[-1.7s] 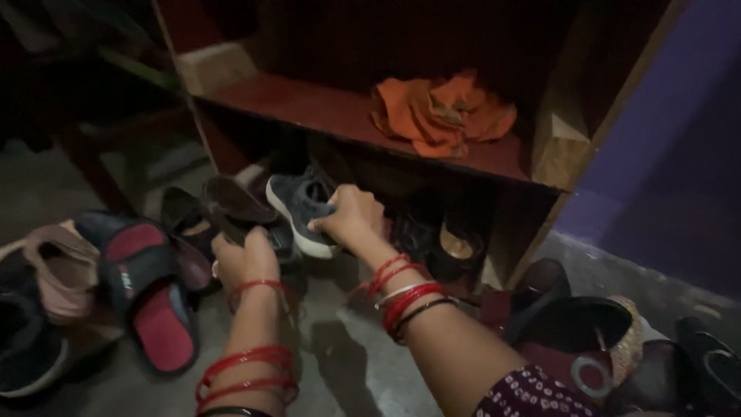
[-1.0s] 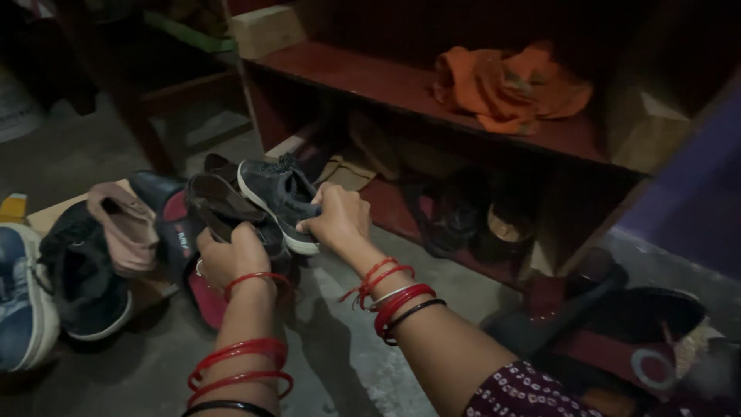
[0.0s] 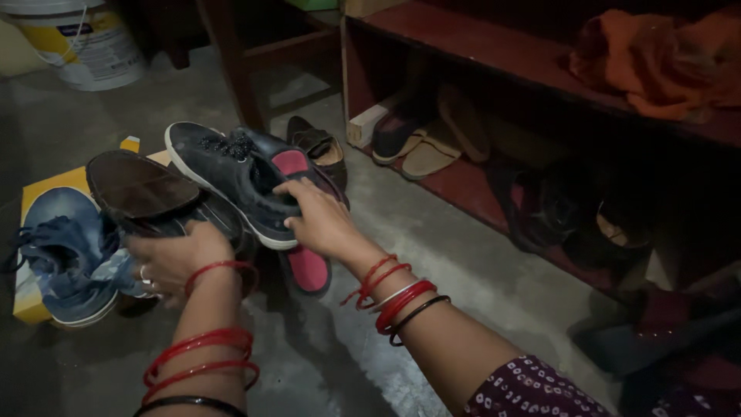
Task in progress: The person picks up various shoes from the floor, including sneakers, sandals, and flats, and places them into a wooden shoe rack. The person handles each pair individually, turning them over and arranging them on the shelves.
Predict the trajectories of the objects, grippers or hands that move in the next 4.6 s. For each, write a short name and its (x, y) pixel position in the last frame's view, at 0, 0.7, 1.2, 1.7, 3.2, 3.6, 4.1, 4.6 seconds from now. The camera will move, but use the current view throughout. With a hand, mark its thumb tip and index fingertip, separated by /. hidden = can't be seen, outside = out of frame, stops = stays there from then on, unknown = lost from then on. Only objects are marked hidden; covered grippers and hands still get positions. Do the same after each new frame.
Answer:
dark sneaker with white sole: (234, 182) (212, 159) (219, 197) stops
brown leather loafer: (166, 205) (136, 224) stops
brown leather loafer: (556, 206) (556, 206) (556, 206) hidden (560, 207) (563, 206) (558, 228) (556, 232)
dark brown leather shoe with tan insole: (616, 229) (616, 229) (616, 229) (616, 229) (618, 224) (621, 225) (617, 250) (607, 255)
black and pink slide sandal: (516, 206) (516, 206) (516, 206) (516, 206) (516, 206) (516, 206) (522, 213) (499, 231)
left hand: (192, 227)/(125, 241) (273, 157)/(267, 143) (333, 108)/(340, 102) (491, 115)/(483, 119) (587, 242)/(553, 219) (564, 269)/(558, 226) (553, 251)/(550, 239) (558, 247)/(564, 236)
right hand: (287, 220)/(279, 188) (301, 191)/(298, 164) (408, 115)/(390, 107) (575, 111)/(544, 113) (578, 245)/(591, 229) (581, 261)/(594, 251) (587, 275)/(588, 267) (591, 261)/(604, 253)

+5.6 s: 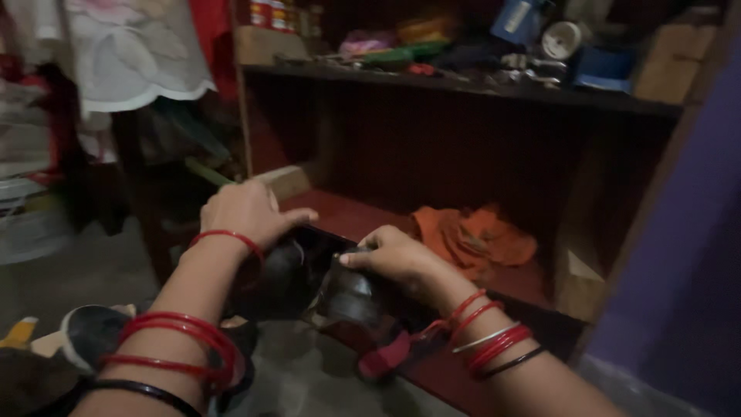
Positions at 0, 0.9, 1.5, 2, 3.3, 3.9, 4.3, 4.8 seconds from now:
dark sneaker with white sole: (102, 334) (102, 334) (102, 334) (102, 334) (159, 374) (143, 368) (103, 373) (69, 344)
brown leather loafer: (32, 376) (32, 376) (32, 376) (32, 376) (64, 387) (54, 399) (9, 376) outside
brown leather loafer: (276, 264) (134, 231) (130, 286) (134, 277) (138, 301) stops
dark brown leather shoe with tan insole: (351, 295) (227, 230) (188, 268) (169, 285) (215, 299) stops
left hand: (313, 218)/(265, 212) (135, 191)/(91, 186) (138, 247)/(130, 242) (143, 270)/(126, 269) (137, 380)/(76, 357) (41, 385)/outside outside outside
right hand: (342, 264)/(350, 270) (216, 253)/(232, 210) (166, 290)/(178, 253) (155, 301)/(163, 262) (172, 350)/(138, 327) (162, 367)/(177, 356) (104, 348)/(132, 335) (75, 311)/(97, 304)

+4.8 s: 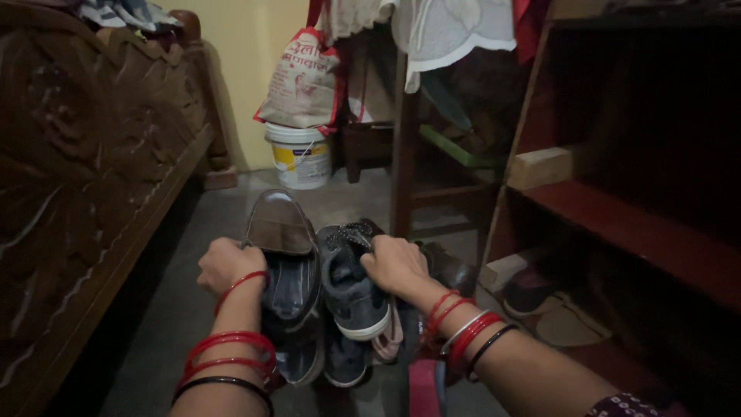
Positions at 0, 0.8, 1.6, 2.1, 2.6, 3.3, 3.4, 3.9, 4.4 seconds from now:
brown leather loafer: (284, 257) (278, 283) (267, 311) stops
black shoe with maroon lining: (529, 290) (529, 290) hidden hidden hidden (537, 293) (538, 292) (549, 304) (534, 316)
left hand: (248, 250)/(239, 248) (327, 266)/(314, 278) (384, 189)/(374, 200) (433, 195)/(414, 207) (472, 210)/(473, 224) (531, 281)/(523, 284) (530, 282)/(521, 287) (525, 280)/(517, 284) (527, 242)/(517, 256)
right hand: (368, 259)/(378, 257) (339, 273)/(333, 256) (412, 200)/(434, 193) (453, 215)/(470, 214) (519, 228)/(522, 236) (538, 318)/(555, 283) (537, 320)/(550, 284) (554, 330)/(555, 310) (537, 316)/(537, 313)

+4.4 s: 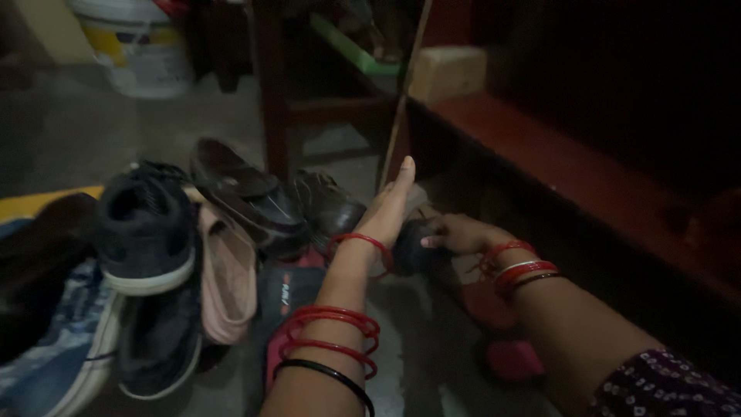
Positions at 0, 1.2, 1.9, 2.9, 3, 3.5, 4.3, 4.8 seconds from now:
black shoe with maroon lining: (419, 246) (149, 119) (4, 162) (34, 204) (36, 210) (17, 181) (33, 222) (33, 222)
left hand: (407, 160)/(403, 179) (196, 205)/(195, 118) (11, 232)/outside (96, 222)/(74, 220) (99, 222)/(89, 223) (78, 148)/(79, 165) (342, 67)/(356, 85) outside/(370, 20)
right hand: (423, 246)/(425, 242) (198, 172)/(183, 78) (58, 207)/(30, 122) (72, 289)/(91, 241) (63, 255)/(77, 225) (93, 233)/(78, 180) (437, 69)/(407, 85) (621, 57)/(538, 74)

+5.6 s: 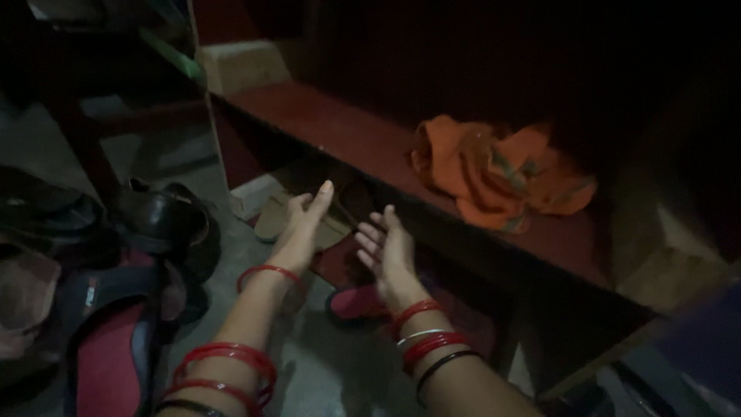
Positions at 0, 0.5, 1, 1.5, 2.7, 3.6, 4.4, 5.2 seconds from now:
black and pink slide sandal: (361, 303) (376, 290) (384, 279) (348, 287) (132, 228) (321, 235) (392, 236) (383, 265)
pale pink ballet flat: (356, 204) (356, 204) (356, 204) (356, 204) (356, 204) (356, 204) (356, 204) (344, 234)
left hand: (327, 186)/(309, 194) (374, 238)/(340, 244) (378, 258)/(339, 257) (353, 264)/(315, 255) (107, 216)/(122, 244) (286, 222)/(282, 226) (307, 229)/(307, 239) (321, 234)/(324, 246)
right hand: (393, 207)/(372, 213) (397, 273)/(399, 277) (387, 286)/(394, 275) (362, 292)/(370, 291) (146, 241)/(173, 214) (335, 238)/(350, 231) (407, 237)/(414, 232) (391, 259)/(388, 238)

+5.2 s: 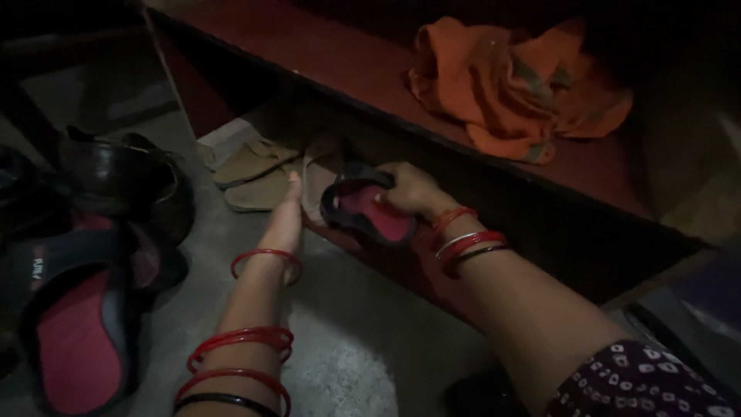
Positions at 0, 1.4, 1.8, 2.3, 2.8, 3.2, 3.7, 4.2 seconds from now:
black and pink slide sandal: (368, 208) outside outside outside outside outside outside outside
pale pink ballet flat: (321, 176) (287, 221) stops
left hand: (292, 176)/(300, 192) outside outside outside outside outside outside outside
right hand: (377, 200)/(373, 178) outside outside (47, 109)/(77, 96) outside outside outside outside

